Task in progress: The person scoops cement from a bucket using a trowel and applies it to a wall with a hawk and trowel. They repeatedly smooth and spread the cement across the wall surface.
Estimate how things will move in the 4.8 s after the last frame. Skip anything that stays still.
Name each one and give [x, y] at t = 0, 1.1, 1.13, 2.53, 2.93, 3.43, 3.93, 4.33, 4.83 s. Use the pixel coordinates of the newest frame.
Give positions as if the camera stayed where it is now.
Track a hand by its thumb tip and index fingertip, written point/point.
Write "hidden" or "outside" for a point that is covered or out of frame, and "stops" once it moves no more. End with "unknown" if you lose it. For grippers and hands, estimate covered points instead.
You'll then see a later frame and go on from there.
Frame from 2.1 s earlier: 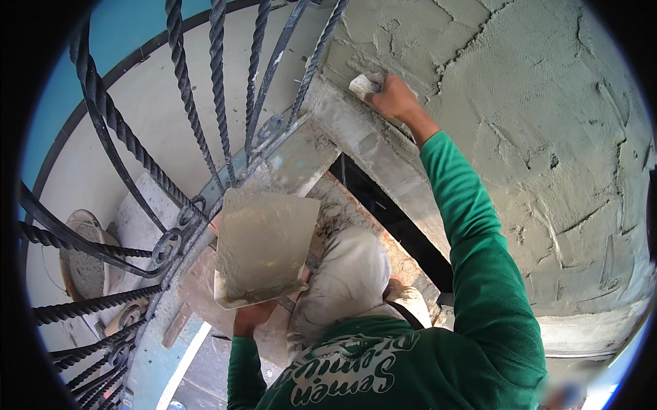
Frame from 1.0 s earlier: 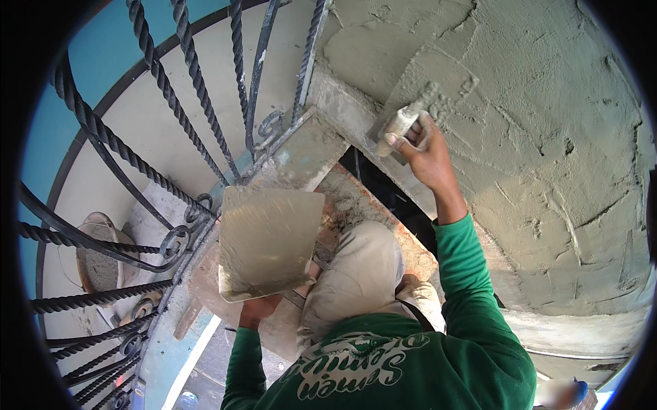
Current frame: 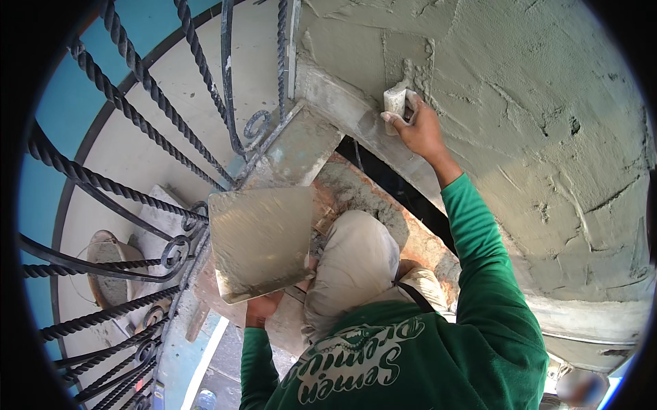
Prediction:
square metal plastering hawk: [262, 242] [262, 242] [262, 242] [266, 235] [285, 240] [310, 252] [274, 262] [303, 270] [311, 274]
rectangular finishing trowel: [407, 82] [584, 107] [581, 98] [611, 237] [511, 292] [495, 306] [496, 291] [474, 292] [450, 294]
left hand: [285, 286]/[275, 270] [281, 287]/[274, 269] [281, 286]/[274, 269] [266, 280]/[261, 269] [253, 275]/[252, 269] [267, 283]/[264, 276] [284, 302]/[275, 281] [263, 309]/[259, 304] [253, 315]/[231, 307]
right hand: [386, 117]/[404, 93] [567, 144]/[574, 118] [559, 140]/[563, 111] [620, 229]/[634, 204] [488, 308]/[505, 303] [476, 318]/[486, 317] [483, 306]/[490, 302] [457, 304]/[467, 303] [433, 301]/[437, 303]

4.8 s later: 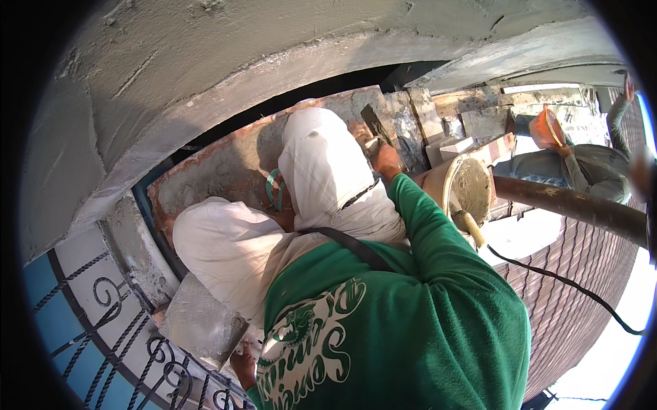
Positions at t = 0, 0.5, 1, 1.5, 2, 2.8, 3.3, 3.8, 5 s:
rectangular finishing trowel: [377, 133] [351, 139] [380, 135] stops
cement-coated bucket: [460, 190] [460, 190] [460, 190] [462, 195] [453, 192] [432, 143] [437, 153] [436, 150] [439, 147]
masonry trowel with long wooden handle: [465, 218] [465, 218] [465, 218] [451, 207] [462, 206] [455, 179] [460, 156] [444, 152] [438, 200]
left hand: [247, 341]/[239, 345] [234, 340]/[229, 349] [280, 178]/[277, 176] [445, 194]/[417, 168] [427, 192]/[426, 189] [395, 158]/[397, 144] [397, 164]/[403, 126] [396, 160]/[398, 140] [397, 158]/[401, 121]
right hand: [371, 154]/[379, 149] [343, 159]/[348, 154] [436, 165]/[437, 166] [450, 215]/[452, 216] [461, 215]/[463, 218] [453, 176]/[445, 182] [443, 164]/[448, 166] [437, 177]/[439, 171] [439, 188]/[429, 197]

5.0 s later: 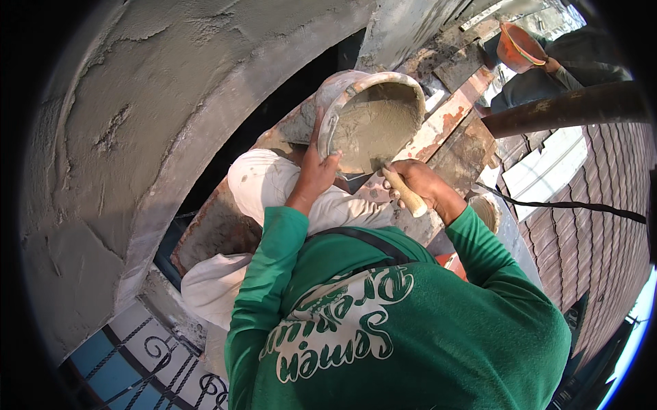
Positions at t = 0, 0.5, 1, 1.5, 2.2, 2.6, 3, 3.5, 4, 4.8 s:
cement-coated bucket: [370, 122] [368, 120] [371, 126] [368, 124] [373, 127] [378, 113] [381, 117] [362, 112] [365, 117] [284, 125]
masonry trowel with long wooden handle: [391, 176] [381, 112] [375, 145] [373, 125] [370, 136] [379, 153] [362, 146] [385, 120] [386, 141] [323, 178]
left hand: [336, 153]/[323, 118] [332, 153]/[331, 140] [333, 153]/[330, 138] [330, 155]/[326, 138] [342, 162]/[336, 129] [340, 161]/[332, 114] [341, 160]/[336, 117] [334, 157]/[325, 117] [337, 161]/[334, 117] [291, 183]/[273, 132]
right hand: [392, 163]/[387, 176] [376, 147]/[380, 138] [387, 164]/[387, 154] [393, 143]/[392, 137] [373, 152]/[376, 144] [379, 161]/[374, 149] [366, 171]/[373, 151] [393, 148]/[397, 133] [383, 150]/[389, 150] [339, 142]/[321, 149]

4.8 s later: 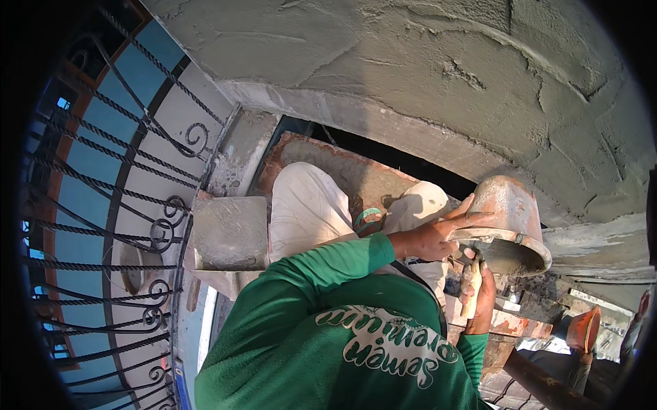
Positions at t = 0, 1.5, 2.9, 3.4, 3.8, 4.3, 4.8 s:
cement-coated bucket: [503, 228] [367, 132] [330, 137] [332, 143] [322, 164] [315, 169] [316, 170]
masonry trowel with long wooden handle: [474, 269] [388, 163] [199, 42] [215, 47] [221, 55] [229, 66] [243, 74]
left hand: [452, 244]/[489, 218] [350, 182]/[353, 177] [325, 175]/[312, 158] [330, 178]/[313, 160] [329, 186]/[310, 156] [322, 186]/[305, 159] [324, 184]/[308, 161]
right hand: [487, 263]/[472, 251] [404, 186]/[391, 182] [204, 35]/[208, 41] [220, 59]/[226, 69] [220, 64]/[234, 67] [224, 76]/[240, 74] [240, 83]/[257, 80]

